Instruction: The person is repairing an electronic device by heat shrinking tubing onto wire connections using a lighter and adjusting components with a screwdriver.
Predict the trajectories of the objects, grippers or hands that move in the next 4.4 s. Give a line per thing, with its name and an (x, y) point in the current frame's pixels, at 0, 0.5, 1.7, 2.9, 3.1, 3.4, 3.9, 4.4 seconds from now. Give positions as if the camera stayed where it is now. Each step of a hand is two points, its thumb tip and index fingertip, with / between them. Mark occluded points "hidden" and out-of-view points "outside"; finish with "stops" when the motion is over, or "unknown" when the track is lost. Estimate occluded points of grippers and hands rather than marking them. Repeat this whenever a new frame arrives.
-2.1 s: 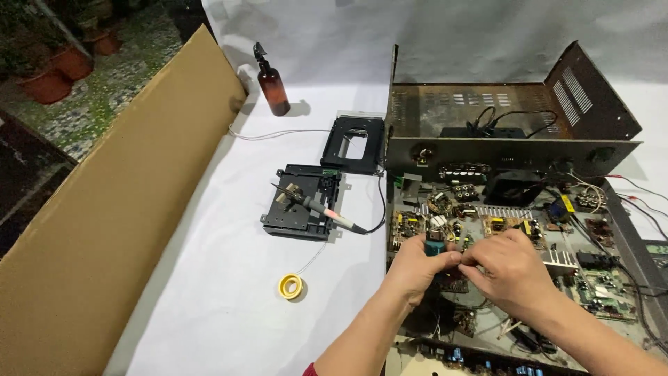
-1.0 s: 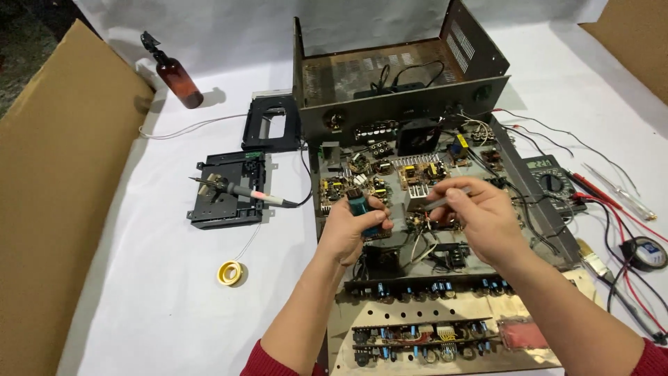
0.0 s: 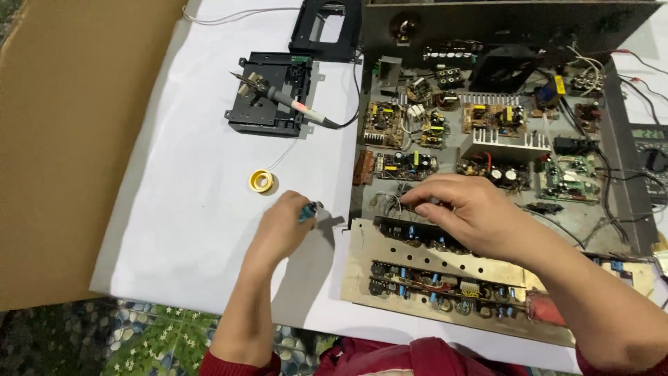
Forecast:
teal lighter: (308, 212) (311, 213) (467, 183) (453, 151) (429, 131) (427, 137) (447, 136) (442, 142)
translucent gray glue stick: (417, 201) (472, 196) (509, 159) (517, 144) (518, 140) (505, 137) (523, 121) (502, 130)
left hand: (311, 218)/(303, 222) (312, 227)/(310, 218) (484, 151)/(495, 167) (470, 123)/(481, 145) (423, 99)/(452, 129) (431, 102)/(443, 145) (464, 105)/(446, 158) (454, 107)/(452, 155)
right hand: (421, 207)/(405, 199) (484, 201)/(464, 202) (501, 161)/(502, 146) (499, 146)/(497, 127) (510, 139)/(501, 123) (497, 126)/(480, 120) (545, 118)/(517, 105) (529, 128)/(504, 124)

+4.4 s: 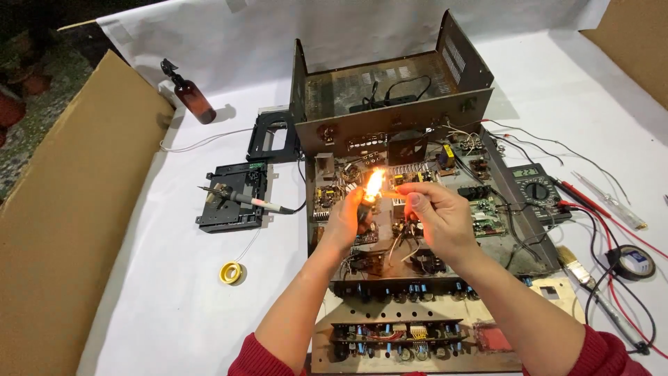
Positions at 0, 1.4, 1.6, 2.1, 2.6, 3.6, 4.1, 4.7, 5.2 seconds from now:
teal lighter: (364, 211) (372, 211) (372, 213) (370, 213) (328, 196) (339, 202) (340, 203) (337, 206) (358, 209)
translucent gray glue stick: (397, 195) (399, 199) (398, 200) (398, 201) (396, 198) (385, 210) (383, 212) (397, 205) (400, 210)
left hand: (364, 184)/(376, 219) (370, 188)/(377, 227) (369, 189)/(377, 227) (367, 188)/(377, 227) (334, 181)/(346, 197) (325, 188)/(354, 201) (328, 188)/(356, 202) (338, 194)/(354, 196) (377, 211)/(378, 210)
right hand: (412, 191)/(398, 191) (406, 204)/(398, 194) (405, 204)/(396, 194) (406, 205)/(397, 196) (407, 201)/(401, 190) (391, 210)/(384, 205) (387, 211)/(380, 207) (408, 208)/(401, 201) (415, 215)/(412, 206)

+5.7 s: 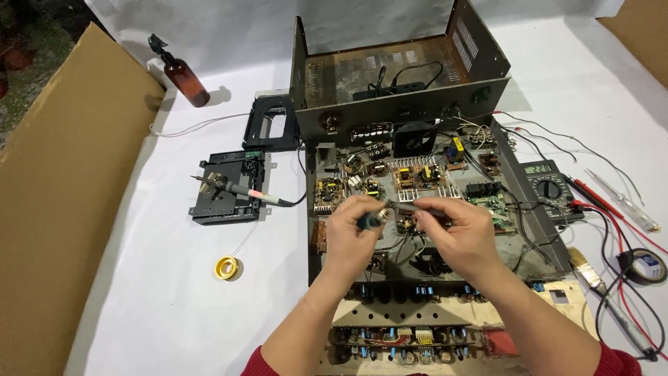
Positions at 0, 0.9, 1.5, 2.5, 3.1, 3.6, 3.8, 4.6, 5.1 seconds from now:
teal lighter: (369, 220) (360, 214) (364, 222) (365, 226) (351, 212) (353, 210) (344, 220) (350, 221) (349, 220)
translucent gray glue stick: (406, 207) (405, 211) (404, 212) (403, 215) (421, 204) (418, 205) (401, 203) (377, 202) (374, 200)
left hand: (388, 212)/(387, 209) (391, 216)/(386, 208) (391, 215)/(388, 205) (387, 214)/(386, 204) (381, 212)/(378, 197) (365, 217)/(374, 208) (349, 205)/(360, 218) (347, 200)/(357, 222) (347, 200)/(361, 223)
right hand: (419, 210)/(414, 204) (418, 213)/(414, 208) (415, 211)/(413, 206) (416, 210)/(408, 210) (433, 207)/(425, 203) (429, 203)/(426, 197) (407, 209)/(406, 195) (388, 198)/(384, 199) (386, 196)/(381, 194)

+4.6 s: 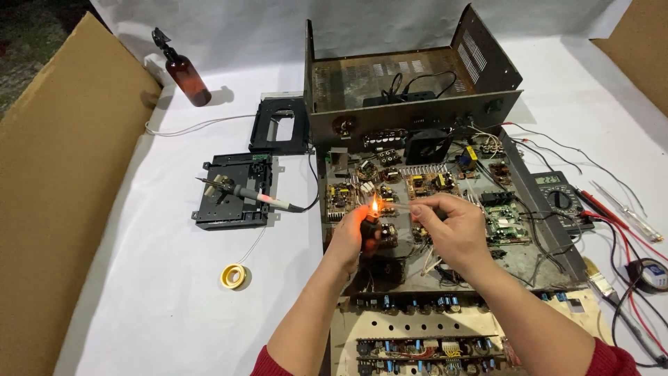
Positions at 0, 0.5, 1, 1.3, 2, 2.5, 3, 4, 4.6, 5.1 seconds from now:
teal lighter: (369, 228) (369, 226) (370, 226) (372, 226) (373, 228) (374, 228) (377, 229) (381, 229) (375, 228) (333, 204)
translucent gray glue stick: (403, 208) (399, 206) (401, 205) (402, 206) (403, 210) (407, 209) (414, 209) (405, 211) (405, 213) (404, 233)
left hand: (366, 206)/(377, 228) (367, 206)/(381, 229) (368, 205)/(382, 230) (369, 208)/(384, 221) (374, 209)/(387, 225) (375, 211)/(382, 221) (374, 207)/(388, 235) (375, 207)/(389, 238) (370, 205)/(383, 229) (314, 186)/(339, 185)
right hand: (415, 204)/(410, 205) (412, 202)/(407, 200) (412, 202)/(408, 200) (415, 202)/(412, 208) (414, 201)/(413, 212) (415, 211)/(415, 205) (416, 214)/(419, 203) (417, 210)/(404, 216) (418, 210)/(407, 219) (410, 228)/(407, 226)

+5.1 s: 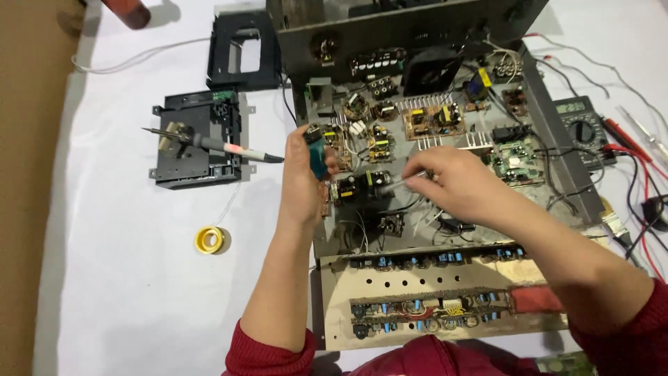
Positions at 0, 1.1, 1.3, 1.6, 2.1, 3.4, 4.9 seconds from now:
teal lighter: (316, 155) (319, 153) (335, 162) (339, 163) (347, 166) (342, 172) (345, 173)
translucent gray glue stick: (402, 184) (404, 188) (403, 187) (409, 161) (387, 153) (374, 157) (376, 155)
left hand: (289, 133)/(322, 129) (335, 148)/(337, 144) (346, 167)/(348, 163) (353, 155)/(348, 171) (346, 144)/(355, 180) (342, 143)/(351, 176) (344, 150)/(351, 176)
right hand: (409, 178)/(406, 174) (409, 185)/(421, 182) (407, 186)/(418, 184) (406, 169)/(409, 165) (391, 155)/(395, 150) (381, 156)/(387, 152) (383, 153)/(387, 152)

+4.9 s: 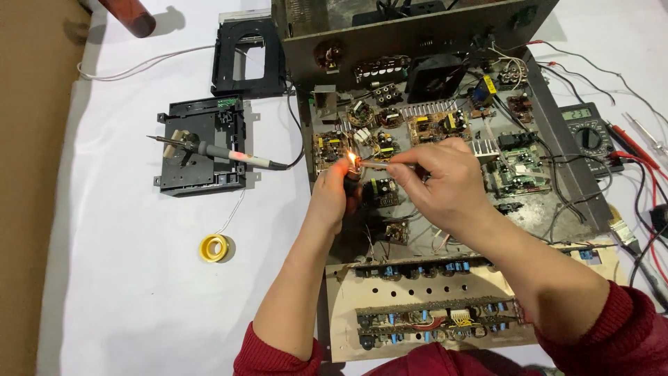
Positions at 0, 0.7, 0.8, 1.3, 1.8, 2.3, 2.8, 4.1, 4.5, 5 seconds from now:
teal lighter: (351, 182) (353, 185) (359, 190) (363, 192) (363, 190) (363, 190) (334, 163) (350, 186) (356, 186) (363, 187)
translucent gray glue stick: (382, 165) (410, 171) (407, 173) (394, 177) (396, 177) (398, 178) (396, 167) (401, 151) (386, 163) (383, 167)
left hand: (349, 159)/(356, 185) (370, 192)/(360, 179) (365, 202)/(362, 183) (351, 207)/(359, 186) (350, 205)/(360, 185) (349, 203)/(360, 185) (353, 163)/(350, 152) (348, 154)/(360, 179) (343, 164)/(356, 188) (350, 167)/(357, 195)
right hand: (390, 163)/(394, 162) (415, 163)/(422, 164) (414, 162)/(420, 163) (401, 171)/(409, 163) (401, 173)/(408, 165) (403, 173)/(409, 168) (402, 170)/(409, 167) (402, 156)/(404, 156) (392, 166)/(396, 164) (388, 163)/(394, 162)

